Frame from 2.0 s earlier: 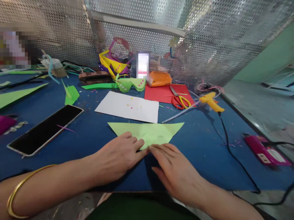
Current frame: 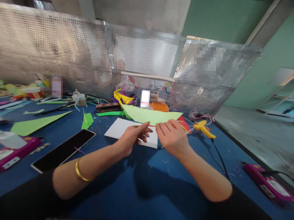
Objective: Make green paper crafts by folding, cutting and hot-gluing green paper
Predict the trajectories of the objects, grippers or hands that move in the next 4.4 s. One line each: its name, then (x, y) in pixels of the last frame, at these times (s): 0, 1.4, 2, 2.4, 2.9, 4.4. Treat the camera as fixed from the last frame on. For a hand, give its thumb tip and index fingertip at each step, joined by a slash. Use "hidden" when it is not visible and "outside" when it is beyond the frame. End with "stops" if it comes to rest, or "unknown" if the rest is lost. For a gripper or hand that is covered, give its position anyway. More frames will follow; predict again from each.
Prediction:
light green folded paper: (151, 116) (145, 123) (146, 124) (147, 122) (149, 121) (147, 125)
left hand: (151, 125)/(151, 134) (149, 134)/(144, 141) (148, 133)/(145, 139) (146, 131)/(142, 137) (144, 128)/(141, 135) (147, 133)/(144, 137)
right hand: (160, 130)/(157, 126) (152, 134)/(152, 137) (152, 133)/(151, 136) (155, 130)/(154, 136) (158, 129)/(157, 135) (153, 133)/(154, 139)

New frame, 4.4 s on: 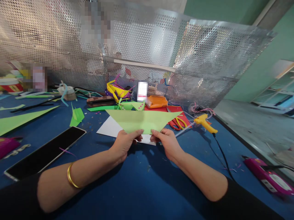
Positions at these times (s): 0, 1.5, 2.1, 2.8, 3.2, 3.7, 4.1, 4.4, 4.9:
light green folded paper: (143, 121) (140, 117) (135, 117) (132, 115) (132, 112) (146, 110) (149, 113) (142, 107) (130, 100)
red and yellow scissors: (176, 121) (176, 121) (173, 118) (187, 108) (183, 123) (173, 131) (174, 132) (172, 132) (161, 143)
left hand: (144, 130)/(141, 135) (142, 127)/(140, 131) (139, 126)/(138, 131) (134, 124)/(134, 128) (136, 120)/(135, 125) (148, 122)/(148, 128) (150, 128)/(150, 132) (145, 121)/(145, 124) (137, 114)/(136, 118)
right hand: (151, 130)/(152, 137) (153, 127)/(150, 134) (173, 122)/(175, 120) (184, 105)/(182, 105) (178, 116)/(174, 115) (163, 124)/(165, 123) (161, 126)/(166, 126) (171, 123)/(165, 126) (159, 143)/(152, 140)

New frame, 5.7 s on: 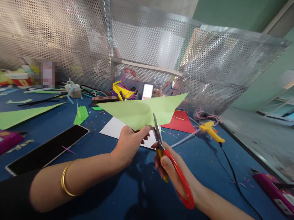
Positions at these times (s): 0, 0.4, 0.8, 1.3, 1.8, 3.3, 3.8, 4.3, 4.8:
light green folded paper: (144, 112) (145, 112) (146, 113) (147, 113) (147, 112) (153, 109) (156, 117) (151, 120) (150, 120)
red and yellow scissors: (164, 153) (164, 153) (164, 153) (164, 153) (164, 154) (169, 151) (186, 149) (182, 150) (181, 150)
left hand: (152, 127)/(149, 136) (152, 127)/(149, 137) (153, 128)/(149, 139) (153, 128)/(149, 138) (150, 125)/(153, 134) (157, 128)/(158, 146) (147, 119)/(143, 109) (153, 126)/(152, 125) (152, 128)/(151, 126)
right hand: (161, 156)/(153, 153) (160, 155)/(153, 152) (160, 155)/(153, 152) (160, 156)/(153, 152) (159, 158)/(152, 154) (159, 152)/(158, 149) (180, 158)/(188, 159) (177, 159)/(184, 160) (179, 164)/(174, 154)

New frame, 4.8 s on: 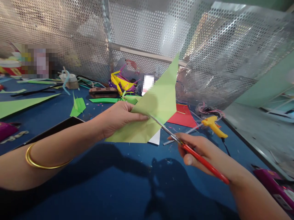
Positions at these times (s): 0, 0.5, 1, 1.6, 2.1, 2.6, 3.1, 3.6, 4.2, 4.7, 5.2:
red and yellow scissors: (182, 145) (181, 146) (180, 146) (180, 146) (179, 147) (180, 148) (185, 149) (193, 145) (189, 146) stops
right hand: (180, 160)/(174, 149) (175, 157)/(168, 146) (173, 156)/(166, 144) (172, 156)/(166, 144) (181, 162)/(171, 154) (187, 154)/(166, 148) (196, 153)/(173, 145) (204, 159)/(180, 152) (190, 160)/(177, 152) (191, 159)/(176, 150) (183, 158)/(176, 152)

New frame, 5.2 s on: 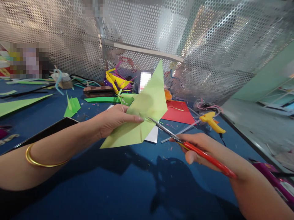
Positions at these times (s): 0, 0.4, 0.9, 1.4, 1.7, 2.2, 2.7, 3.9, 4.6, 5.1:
right hand: (180, 156)/(174, 149) (178, 159)/(173, 149) (177, 155)/(179, 155) (177, 155)/(183, 153) stops

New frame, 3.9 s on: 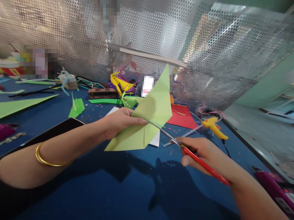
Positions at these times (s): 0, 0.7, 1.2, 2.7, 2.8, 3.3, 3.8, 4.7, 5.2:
light green folded paper: (147, 119) (148, 120) (148, 120) (146, 111) (145, 111) (144, 112) (142, 114) (148, 123) (147, 133)
red and yellow scissors: (182, 147) (182, 148) (182, 148) (183, 132) (183, 132) (183, 133) (179, 121) (181, 123) (182, 126)
left hand: (152, 123)/(150, 125) (152, 124)/(150, 126) (152, 124)/(150, 126) (149, 116)/(147, 114) (149, 116)/(147, 114) (149, 116)/(146, 115) (148, 119)/(145, 116) (151, 130)/(151, 127) (154, 130)/(153, 132)
right hand: (178, 162)/(175, 154) (173, 159)/(177, 157) (174, 158)/(176, 157) (179, 135)/(179, 126) (177, 135)/(177, 126) (180, 135)/(183, 128) (178, 120)/(179, 121) (164, 130)/(163, 121) (171, 132)/(173, 119)

